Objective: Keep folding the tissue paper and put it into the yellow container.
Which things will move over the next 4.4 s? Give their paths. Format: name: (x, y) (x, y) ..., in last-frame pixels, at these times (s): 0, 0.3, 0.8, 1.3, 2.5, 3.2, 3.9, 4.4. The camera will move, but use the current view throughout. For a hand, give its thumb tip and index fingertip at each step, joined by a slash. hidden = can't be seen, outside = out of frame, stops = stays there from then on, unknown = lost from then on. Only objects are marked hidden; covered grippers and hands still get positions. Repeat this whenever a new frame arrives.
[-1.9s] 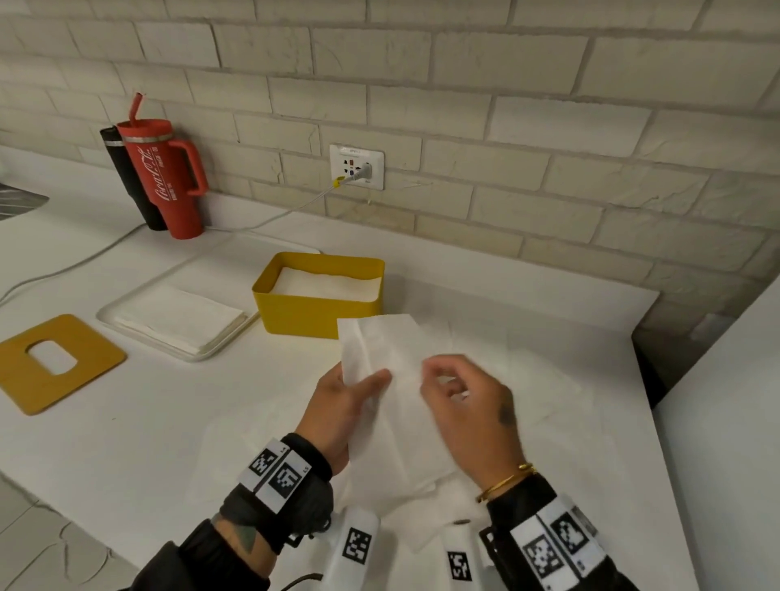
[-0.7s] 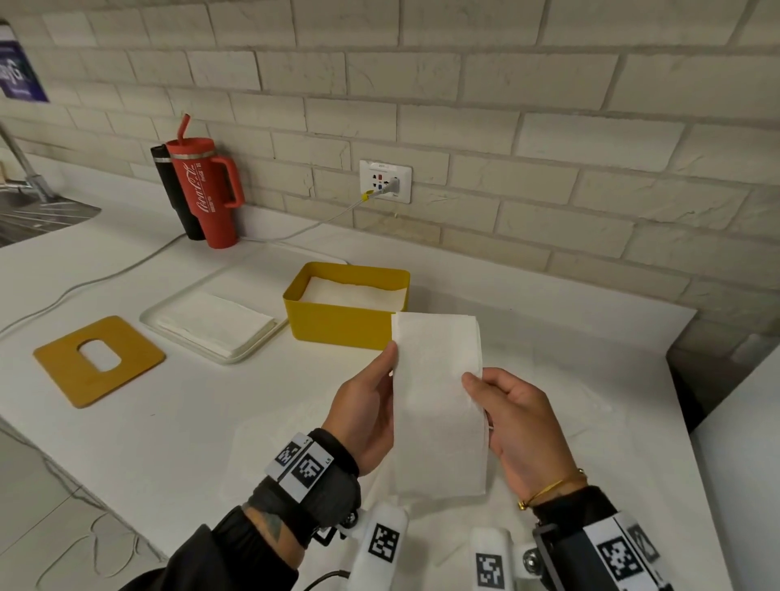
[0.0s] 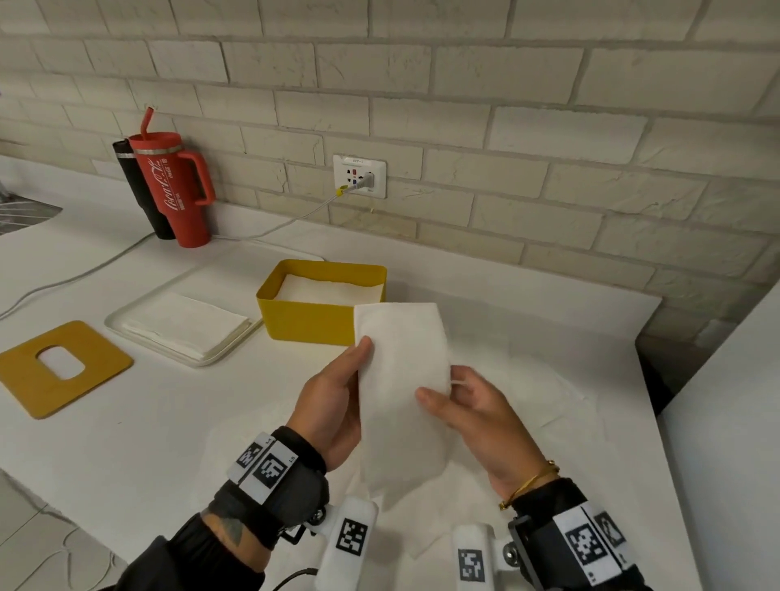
stack of white folded tissues: (403, 396) (388, 408) (354, 413) (365, 425) (372, 427) (364, 416) (405, 416) (390, 412)
white tissue with yellowish streak: hidden hidden (477, 459) (473, 455) (423, 428) (409, 406) hidden hidden
left hand: (369, 341)/(396, 343) (380, 373)/(392, 351) (344, 381)/(348, 348) (357, 394)/(361, 364) (400, 394)/(398, 377) (350, 341)/(383, 346) (357, 343)/(392, 349) (372, 345)/(386, 343)
right hand: (421, 392)/(426, 371) (397, 433)/(396, 412) (509, 417)/(525, 435) (480, 423)/(516, 420) (436, 375)/(454, 351) (435, 354)/(423, 357) (416, 365)/(430, 388) (405, 403)/(401, 390)

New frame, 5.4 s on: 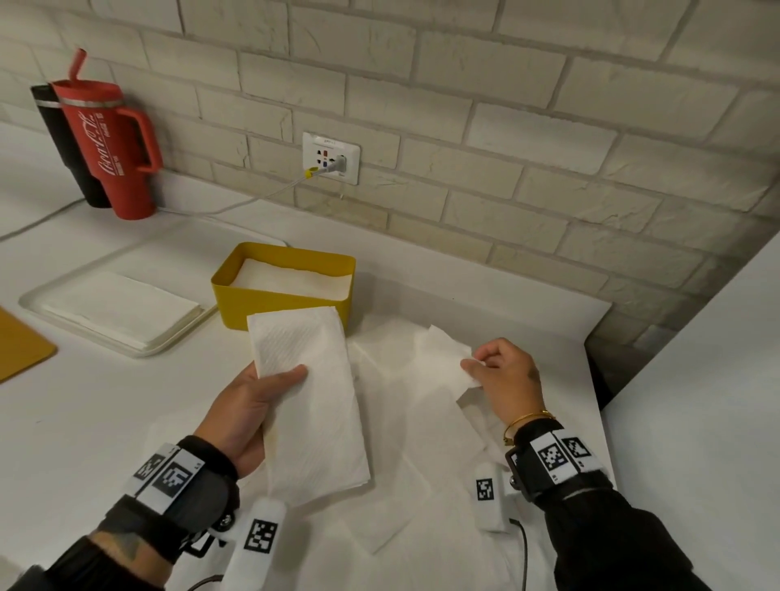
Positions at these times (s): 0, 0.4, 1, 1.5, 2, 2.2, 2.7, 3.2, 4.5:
stack of white folded tissues: (311, 405) (312, 406) (313, 390) (323, 401) (315, 415) (355, 409) (350, 406) (334, 389) (331, 410)
white tissue sheet: (441, 390) (442, 390) (430, 373) (383, 424) (381, 384) hidden hidden hidden hidden
white tissue sheet: hidden hidden hidden hidden hidden (441, 360) (441, 360) (441, 360) (419, 319)
left hand: (307, 371)/(315, 352) (307, 374)/(316, 353) (307, 356)/(315, 342) (336, 366)/(347, 355) (307, 341)/(326, 327) (299, 333)/(347, 341) (291, 332)/(335, 337) (316, 338)/(339, 332) (316, 367)/(327, 353)
right hand: (465, 364)/(474, 362) (467, 366)/(490, 374) (415, 336)/(422, 325) (385, 348)/(391, 336) (400, 355)/(383, 341) (371, 352)/(355, 347) (362, 362)/(349, 359) (338, 381)/(371, 351) (425, 306)/(435, 275)

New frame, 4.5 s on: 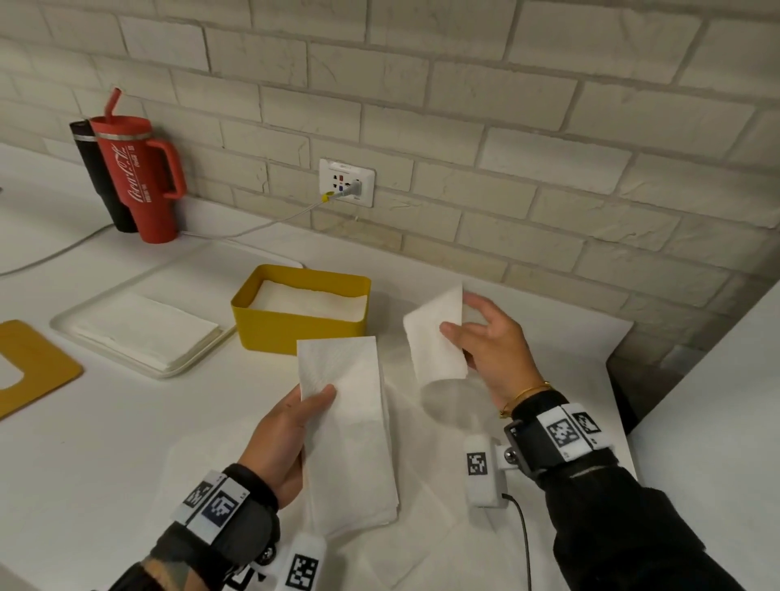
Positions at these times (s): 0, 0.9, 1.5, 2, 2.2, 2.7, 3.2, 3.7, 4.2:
stack of white folded tissues: (349, 434) (349, 439) (348, 431) (351, 429) (352, 432) (345, 414) (335, 406) (346, 409) (352, 369)
white tissue sheet: (436, 341) (372, 422) hidden hidden hidden hidden hidden hidden hidden
left hand: (333, 389)/(345, 375) (330, 378)/(354, 371) (302, 367)/(343, 373) (308, 364)/(343, 372) (303, 366)/(340, 372) (315, 361)/(337, 364) (299, 349)/(321, 344) (328, 350)/(348, 348) (314, 390)/(323, 344)
right hand: (442, 328)/(452, 297) (379, 395)/(393, 381) (366, 410)/(386, 376) (363, 413)/(381, 379) (364, 411)/(383, 376) (344, 450)/(370, 406) (366, 489)/(369, 421) (336, 447)/(336, 418) (358, 368)/(356, 359)

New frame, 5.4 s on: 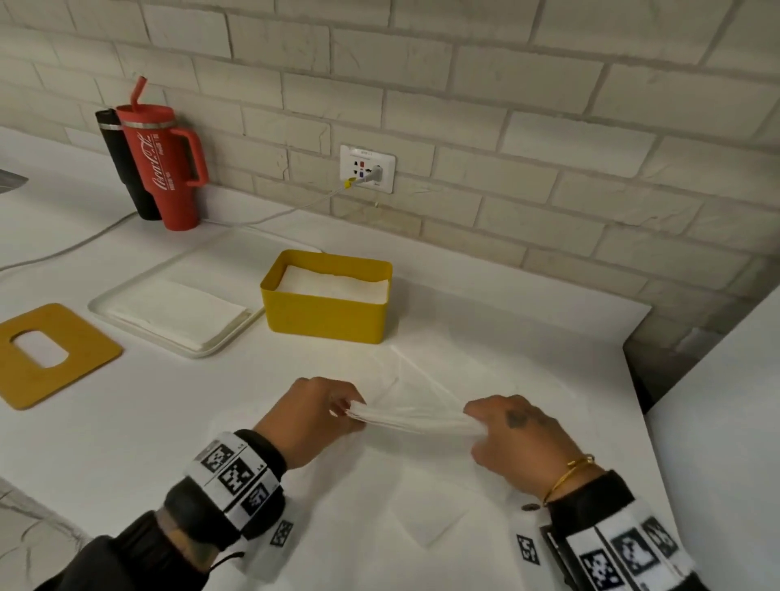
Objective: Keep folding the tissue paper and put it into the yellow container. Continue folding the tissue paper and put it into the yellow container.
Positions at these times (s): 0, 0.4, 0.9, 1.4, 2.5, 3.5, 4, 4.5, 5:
stack of white folded tissues: (417, 422) (398, 413) (319, 280) (327, 279) (329, 284) (335, 287) stops
left hand: (362, 424)/(368, 419) (367, 399)/(367, 396) (270, 245)/(265, 255) (285, 252)/(297, 226) (315, 281)/(308, 293) (300, 273)/(308, 283) (272, 469)/(296, 478) outside (439, 502)/(436, 496)
right hand: (479, 436)/(457, 423) (420, 420)/(413, 390) (362, 315)/(368, 301) (374, 273)/(383, 264) (326, 279)/(333, 298) (353, 285)/(349, 295) (363, 505)/(360, 493) outside outside/(501, 553)

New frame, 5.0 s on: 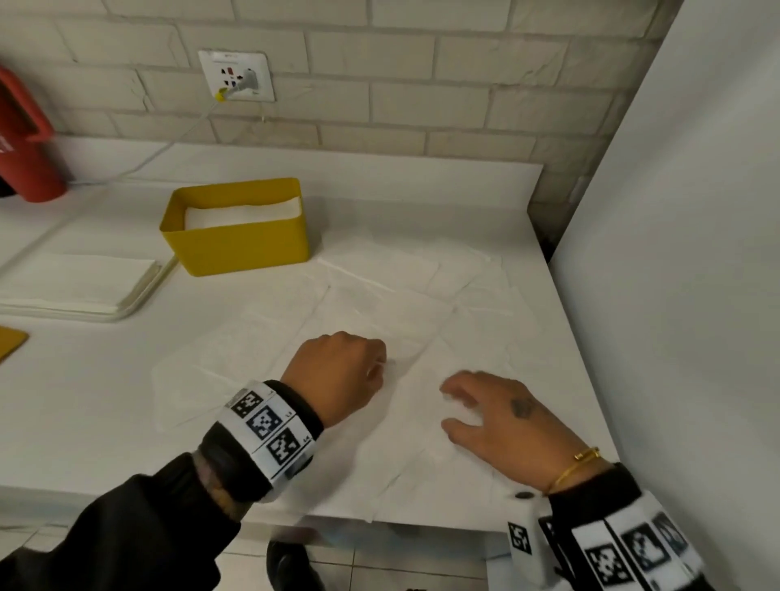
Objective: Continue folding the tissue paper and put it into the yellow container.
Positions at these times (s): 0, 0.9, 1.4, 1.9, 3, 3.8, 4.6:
stack of white folded tissues: hidden (428, 350) (424, 345) (407, 338) (335, 394) (335, 343) (381, 341)
white tissue sheet: hidden hidden hidden hidden (451, 399) (403, 333) hidden
left hand: (379, 364)/(378, 362) (408, 318)/(380, 339) (403, 336)/(402, 347) (396, 261)/(381, 284) (311, 341)/(329, 330) (330, 302)/(334, 282) (317, 279)/(358, 260)
right hand: (440, 417)/(435, 383) (453, 310)/(452, 316) (478, 271)/(456, 279) (447, 305)/(422, 304) (453, 395)/(473, 369) (422, 305)/(409, 293) (402, 257)/(388, 253)

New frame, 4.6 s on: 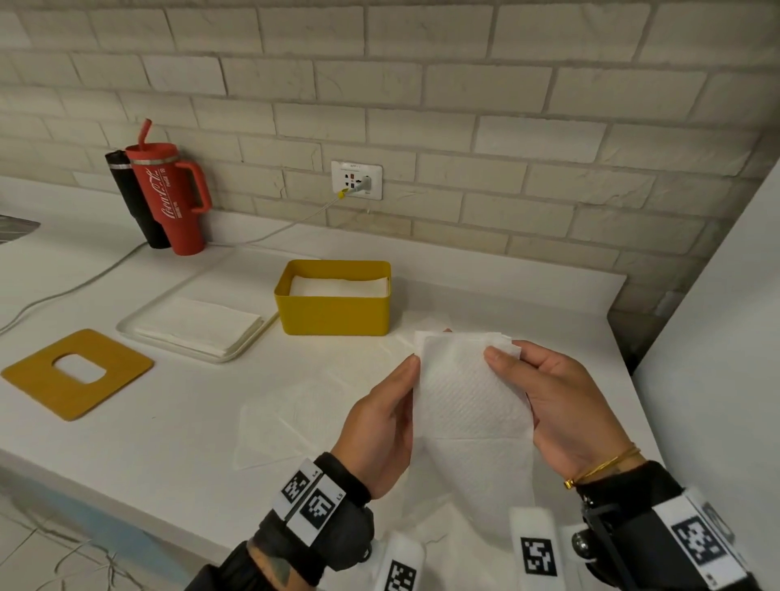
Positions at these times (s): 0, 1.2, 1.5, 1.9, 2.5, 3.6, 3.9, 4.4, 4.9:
stack of white folded tissues: (463, 433) (436, 412) (426, 394) (424, 434) (355, 428) (433, 427) (434, 443) (427, 407) (450, 411)
white tissue sheet: hidden hidden hidden hidden (458, 369) (501, 482) (494, 454) (512, 422) hidden
left hand: (415, 363)/(449, 350) (398, 342)/(423, 340) (392, 341)/(414, 334) (415, 390)/(428, 371) (342, 397)/(348, 365) (449, 381)/(461, 387) (470, 415)/(459, 386) (412, 361)/(428, 353) (399, 338)/(427, 340)
right hand: (492, 355)/(478, 348) (442, 444)/(438, 408) (458, 460)/(471, 433) (427, 433)/(423, 417) (469, 391)/(473, 369) (465, 378)/(474, 366) (482, 388)/(490, 374) (529, 387)/(520, 368) (464, 352)/(453, 343)

